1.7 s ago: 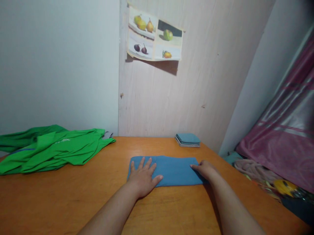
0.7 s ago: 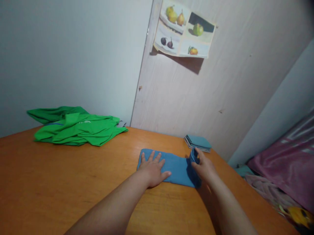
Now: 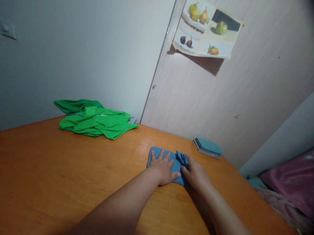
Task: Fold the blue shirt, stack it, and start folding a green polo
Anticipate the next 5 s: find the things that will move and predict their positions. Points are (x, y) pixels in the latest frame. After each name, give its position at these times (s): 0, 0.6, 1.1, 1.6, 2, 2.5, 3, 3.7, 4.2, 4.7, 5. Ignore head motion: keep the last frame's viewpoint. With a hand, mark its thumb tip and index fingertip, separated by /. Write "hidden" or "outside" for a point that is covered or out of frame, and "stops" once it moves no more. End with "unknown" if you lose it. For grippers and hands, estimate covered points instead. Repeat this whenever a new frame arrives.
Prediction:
blue polo shirt: (173, 166) (174, 167) (174, 167) (170, 166) (169, 171) (173, 185) (173, 187) (175, 190) (179, 189) stops
left hand: (183, 174)/(176, 162) (182, 174)/(175, 161) (182, 173)/(175, 161) (166, 155)/(162, 147) (165, 155)/(158, 151) (163, 161)/(154, 167) (162, 166)/(158, 169) (163, 164)/(156, 171) (173, 173)/(173, 170) (183, 209)/(178, 179) (183, 211)/(179, 180)
right hand: (183, 167)/(184, 154) (184, 159)/(183, 153) (178, 165)/(178, 157) (177, 166)/(178, 157) (179, 170)/(178, 160) (189, 169)/(185, 170) (175, 174)/(181, 177) (170, 180)/(175, 181) (201, 168)/(203, 175) (202, 179)/(210, 187) (199, 184)/(206, 187)

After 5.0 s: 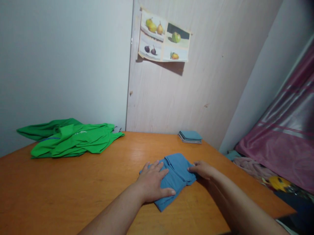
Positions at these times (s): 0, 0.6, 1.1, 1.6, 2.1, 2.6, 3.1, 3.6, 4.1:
blue polo shirt: (172, 179) (172, 178) (168, 176) (161, 178) (160, 179) (161, 181) (165, 185) stops
left hand: (175, 195)/(170, 172) (177, 196)/(173, 174) (176, 190)/(173, 175) (158, 179)/(162, 173) (147, 153)/(147, 159) (154, 162)/(153, 160) (167, 172)/(164, 160) (171, 179)/(165, 161) (175, 196)/(167, 162)
right hand: (187, 170)/(193, 170) (191, 166)/(191, 163) (180, 169)/(176, 160) (170, 198)/(162, 191) (162, 211)/(154, 203) (175, 198)/(169, 189) (183, 193)/(180, 183) (179, 182)/(177, 185) (186, 184)/(184, 186)

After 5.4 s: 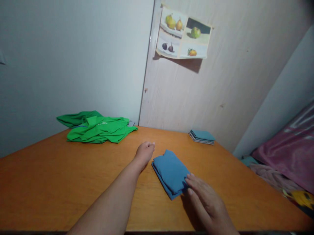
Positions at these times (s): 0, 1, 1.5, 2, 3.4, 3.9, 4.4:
blue polo shirt: (171, 173) (174, 173) (183, 174) (183, 170) (212, 145) (211, 145) (187, 149)
left hand: (156, 143)/(154, 150) (168, 162)/(160, 162) (176, 169)/(177, 162) (171, 173)/(175, 171) unknown
right hand: (192, 195)/(186, 181) (181, 201)/(180, 218) (198, 200)/(192, 199) (188, 185)/(185, 189) (210, 150)/(214, 146) (210, 148)/(213, 145) (185, 154)/(186, 152)

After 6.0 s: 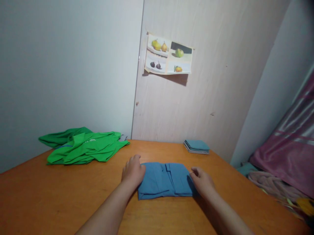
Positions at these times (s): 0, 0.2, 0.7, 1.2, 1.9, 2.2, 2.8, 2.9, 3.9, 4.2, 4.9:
blue polo shirt: (165, 180) (166, 179) (164, 180) (168, 180) (161, 179) (159, 174) (160, 175) (161, 174) (167, 209) (167, 207) (165, 202)
left hand: (141, 165)/(141, 158) (164, 177)/(159, 168) (152, 171)/(152, 172) (129, 154)/(130, 147) (137, 170)/(136, 164) (136, 167)/(136, 161) (132, 170)/(137, 169) (125, 176)/(129, 177) outside outside/(104, 229) (101, 232)/(105, 216)
right hand: (189, 172)/(189, 171) (178, 170)/(180, 168) (180, 172)/(180, 174) unknown

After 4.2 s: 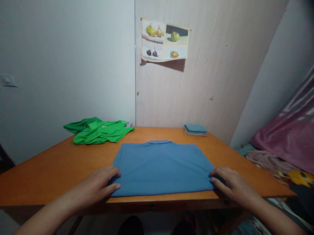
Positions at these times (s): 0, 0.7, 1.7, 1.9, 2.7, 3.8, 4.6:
blue polo shirt: (162, 167) (161, 165) (161, 169) (161, 174) (163, 175) (160, 164) (160, 151)
left hand: (120, 185)/(120, 180) (118, 181)/(120, 174) (104, 197)/(104, 197) (110, 195)/(106, 197) (118, 207)/(130, 190) (105, 172)/(107, 174) (129, 142)/(125, 145)
right hand: (213, 181)/(211, 178) (208, 179)/(204, 172) (228, 192)/(228, 193) (222, 191)/(225, 195) (214, 204)/(205, 185) (224, 167)/(222, 168) (193, 143)/(195, 145)

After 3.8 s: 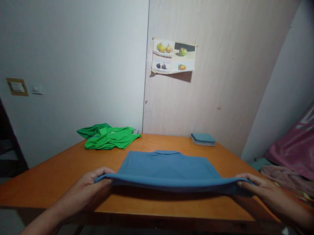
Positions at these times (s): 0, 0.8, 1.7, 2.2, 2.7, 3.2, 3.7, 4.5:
blue polo shirt: (172, 174) (169, 159) stops
left hand: (115, 178)/(116, 180) (136, 149)/(132, 151) (133, 147)/(130, 148) (157, 159)/(153, 152) (153, 159)/(148, 152) (146, 158)/(140, 152) (161, 161)/(157, 152) unknown
right hand: (237, 181)/(235, 183) (202, 153)/(203, 155) (206, 149)/(206, 150) (171, 160)/(173, 154) (183, 161)/(186, 155) (193, 160)/(197, 157) (180, 158)/(182, 150) (174, 166)/(176, 158)

